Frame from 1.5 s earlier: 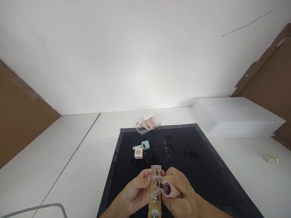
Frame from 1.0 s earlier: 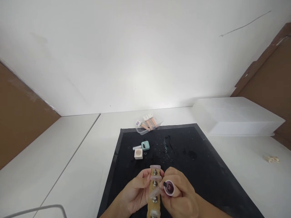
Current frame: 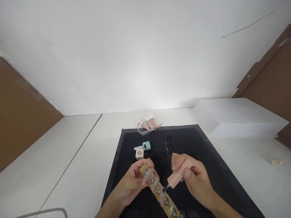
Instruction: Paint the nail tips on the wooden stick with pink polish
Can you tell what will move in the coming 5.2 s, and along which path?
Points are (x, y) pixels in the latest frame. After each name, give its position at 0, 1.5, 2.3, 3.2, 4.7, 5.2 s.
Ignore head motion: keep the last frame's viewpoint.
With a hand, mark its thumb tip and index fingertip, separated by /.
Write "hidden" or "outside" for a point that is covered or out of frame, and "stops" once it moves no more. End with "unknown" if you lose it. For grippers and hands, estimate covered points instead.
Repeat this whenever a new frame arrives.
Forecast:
left hand: (148, 184)/(151, 168) (148, 183)/(153, 170) (148, 183)/(153, 171) (150, 178)/(155, 168) (151, 176)/(155, 168) (152, 175)/(155, 167)
right hand: (186, 169)/(174, 174) (186, 160)/(177, 168) (184, 160)/(175, 168) (182, 166)/(173, 175) (179, 166)/(172, 174) (176, 167)/(174, 179)

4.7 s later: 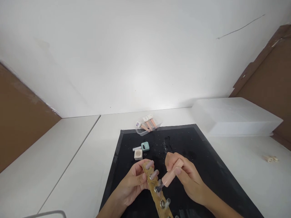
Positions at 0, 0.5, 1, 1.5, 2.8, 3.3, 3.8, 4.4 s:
left hand: (149, 176)/(153, 168) (150, 176)/(153, 167) (148, 179)/(152, 169) (149, 177)/(153, 167) (147, 179)/(153, 169) (148, 181)/(152, 171) (149, 185)/(152, 173) (148, 184)/(154, 173)
right hand: (176, 166)/(169, 174) (173, 167)/(171, 179) (177, 158)/(169, 168) (180, 166)/(170, 174) (182, 162)/(172, 169) (181, 164)/(172, 172) (180, 162)/(173, 171) (178, 162)/(172, 173)

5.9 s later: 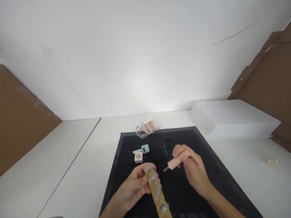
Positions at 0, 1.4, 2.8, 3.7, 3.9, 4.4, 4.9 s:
wooden stick with nail tips: (158, 195) (158, 194) (167, 186) (167, 188) stops
pink nail polish brush pen: (177, 160) (175, 170) (176, 146) (174, 150) (173, 151) (171, 152) (161, 160)
white cube-shaped polish cap: (139, 157) (139, 157) (139, 157) (139, 157) (140, 156) (137, 152) (136, 150)
left hand: (150, 178)/(155, 168) (150, 178)/(156, 168) (156, 189)/(156, 177) (135, 159)/(137, 149) (137, 161)/(140, 150) (136, 154)/(136, 147) (132, 150)/(135, 149)
right hand: (183, 155)/(175, 161) (183, 163)/(173, 170) (177, 138)/(174, 146) (173, 141)/(172, 150) (172, 141)/(171, 150) (171, 142)/(170, 151) (166, 164)/(160, 159)

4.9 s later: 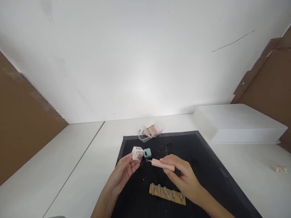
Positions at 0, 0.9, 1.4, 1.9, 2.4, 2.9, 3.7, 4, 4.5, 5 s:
wooden stick with nail tips: (167, 194) (167, 194) (167, 194) (167, 194) (167, 194) (167, 194) (167, 194) (167, 194) (167, 194) (160, 174)
pink nail polish brush pen: (161, 165) (155, 169) (154, 169) (157, 166) (164, 154) (165, 156) (164, 157) (164, 155) (168, 150) (168, 146)
white cube-shaped polish cap: (137, 154) (137, 155) (138, 156) (142, 159) (140, 154) (141, 159) stops
left hand: (134, 153)/(137, 152) (133, 155)/(138, 149) (135, 157)/(139, 151) (139, 162)/(141, 153) (139, 156)/(138, 151) (140, 158)/(139, 154) (139, 162)/(139, 151) (135, 165)/(140, 156) (148, 199)/(159, 179) (148, 179)/(148, 160)
right hand: (165, 169)/(160, 164) (163, 175)/(152, 169) (163, 178)/(153, 173) (162, 169)/(154, 164) (169, 151)/(162, 153) (169, 150)/(162, 155) (168, 151)/(162, 156) (169, 149)/(163, 154) (173, 145)/(167, 150) (171, 144)/(167, 146)

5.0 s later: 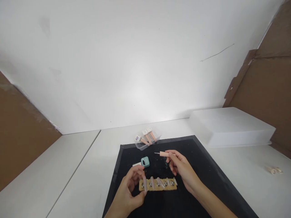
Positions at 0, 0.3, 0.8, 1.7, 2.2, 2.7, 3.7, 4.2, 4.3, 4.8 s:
wooden stick with nail tips: (158, 185) (157, 181) (159, 193) (152, 191) (154, 193) (155, 193) (148, 188) (150, 191) stops
pink nail polish brush pen: (165, 154) (163, 158) (162, 162) (180, 175) (174, 178) (171, 178) (171, 168) (170, 176) (169, 176) (174, 170)
left hand: (146, 191)/(145, 170) (147, 184)/(143, 167) (162, 204)/(160, 184) (155, 198)/(155, 186) (158, 202)/(157, 188) (158, 203)/(159, 187) (149, 190)/(151, 181) (150, 192)/(154, 183) stops
right hand: (168, 152)/(164, 154) (166, 156)/(163, 158) (166, 159)/(164, 162) (180, 165)/(180, 174) (173, 172)/(176, 180) (170, 173)/(173, 181) (173, 166)/(170, 169) (167, 172)/(166, 176) (166, 173)/(166, 177) (169, 167)/(170, 175)

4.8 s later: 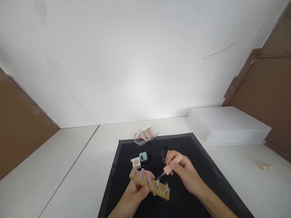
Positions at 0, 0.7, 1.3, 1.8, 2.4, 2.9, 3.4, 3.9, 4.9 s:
wooden stick with nail tips: (150, 184) (150, 184) (151, 185) (150, 184) (151, 185) (151, 186) (152, 188) (153, 189) (151, 184)
pink nail polish brush pen: (172, 165) (171, 165) (168, 171) (172, 165) (170, 165) (169, 170) (169, 171) (168, 172) (170, 173)
left hand: (149, 184)/(153, 178) (150, 186)/(154, 180) (150, 186)/(154, 179) (150, 186)/(153, 179) (150, 188)/(153, 180) (152, 190)/(156, 182) (155, 193)/(158, 185) (156, 195)/(159, 187) (151, 188)/(154, 181)
right hand: (168, 161)/(168, 169) (167, 161)/(168, 168) (165, 167)/(168, 178) (169, 161)/(172, 173) (166, 160)/(170, 172) (165, 164)/(171, 178) (163, 166)/(172, 179) (162, 168)/(171, 180) (167, 168)/(169, 177)

